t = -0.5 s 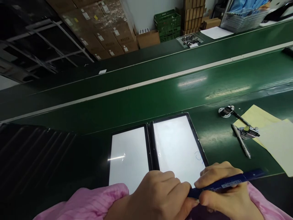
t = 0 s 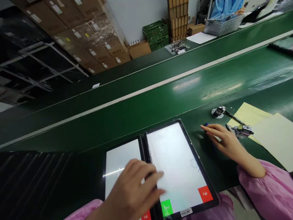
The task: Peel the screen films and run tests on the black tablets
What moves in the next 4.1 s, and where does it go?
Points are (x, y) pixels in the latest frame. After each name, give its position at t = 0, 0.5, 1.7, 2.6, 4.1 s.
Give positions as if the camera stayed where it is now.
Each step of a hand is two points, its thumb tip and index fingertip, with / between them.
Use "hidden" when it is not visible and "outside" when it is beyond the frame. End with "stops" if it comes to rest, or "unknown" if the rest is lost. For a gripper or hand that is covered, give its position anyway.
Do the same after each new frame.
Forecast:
black tablet: (176, 168) (176, 167) (178, 173) (180, 166) (189, 161)
clear screen film: (176, 168) (176, 168) (178, 173) (180, 166) (189, 161)
clear screen film: (124, 174) (124, 174) (124, 174) (124, 174) (117, 209)
blue marker pen: (210, 133) (215, 137) stops
blue marker cap: (206, 126) (213, 127) (213, 127) (213, 127) hidden
left hand: (166, 185)/(164, 179) (168, 206)/(162, 211) (181, 127)/(184, 130) (130, 199)/(131, 203) (93, 206)/(99, 209)
right hand: (206, 132)/(196, 127) (184, 133)/(178, 130) (188, 144)/(183, 133) (178, 173)/(174, 161) (186, 126)/(187, 125)

